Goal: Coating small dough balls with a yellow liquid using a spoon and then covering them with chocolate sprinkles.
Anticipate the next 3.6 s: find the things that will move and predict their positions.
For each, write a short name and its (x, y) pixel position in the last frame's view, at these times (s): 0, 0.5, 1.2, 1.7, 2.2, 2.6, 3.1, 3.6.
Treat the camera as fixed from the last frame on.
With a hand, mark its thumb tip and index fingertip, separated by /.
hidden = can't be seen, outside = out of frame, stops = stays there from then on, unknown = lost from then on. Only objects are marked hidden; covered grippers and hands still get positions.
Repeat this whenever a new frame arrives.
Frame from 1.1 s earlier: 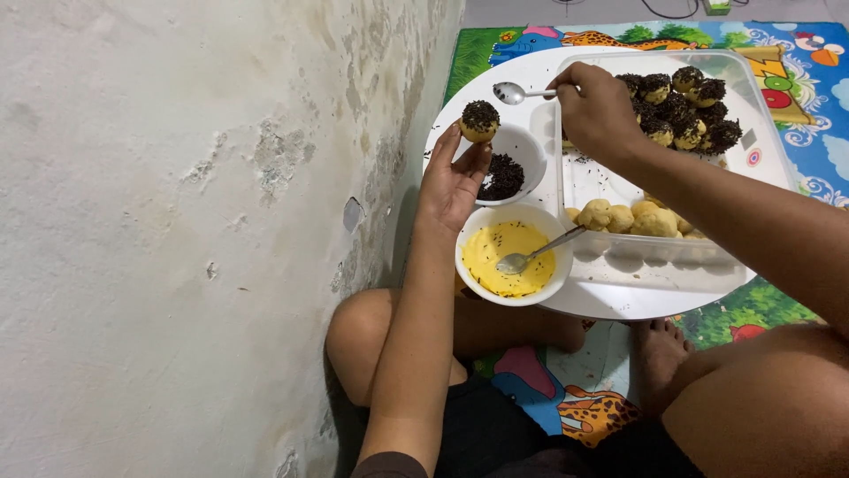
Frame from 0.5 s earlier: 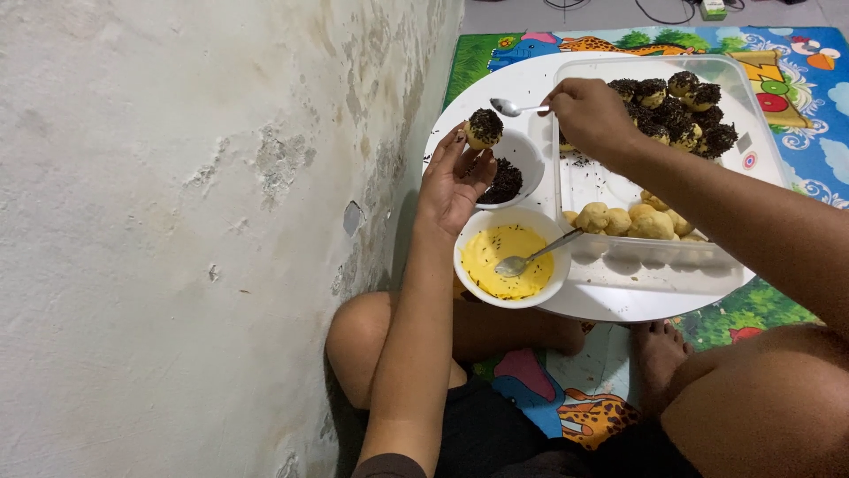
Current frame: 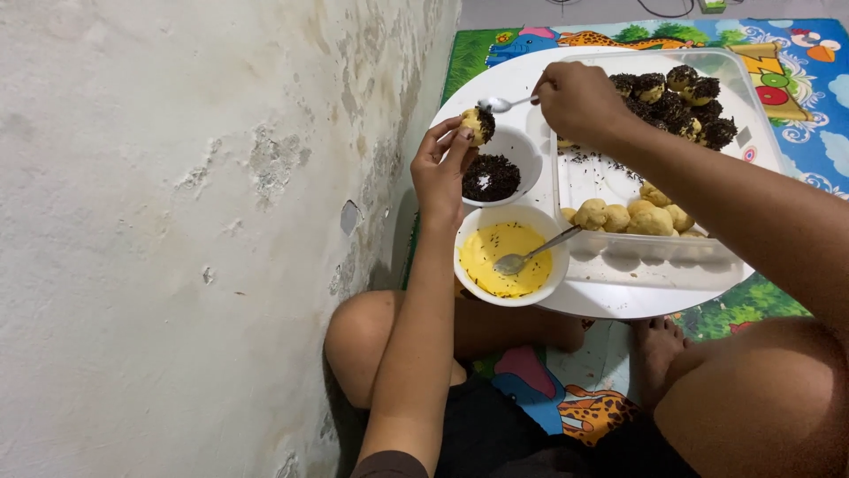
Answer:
small metal spoon: (512, 102) (513, 110) (516, 110) (513, 111) (509, 107) (514, 98) (510, 145) (515, 157)
left hand: (466, 135)/(462, 120) (473, 138)/(467, 123) (475, 141)/(472, 124) (458, 138)/(460, 122) (457, 138)/(455, 122) (451, 137)/(455, 122) stops
right hand: (545, 87)/(537, 102) (549, 92)/(536, 115) (550, 91)/(541, 114) (548, 95)/(535, 114) (543, 90)/(535, 100) (550, 82)/(543, 88) (536, 124)/(539, 129) (529, 134)/(541, 153)

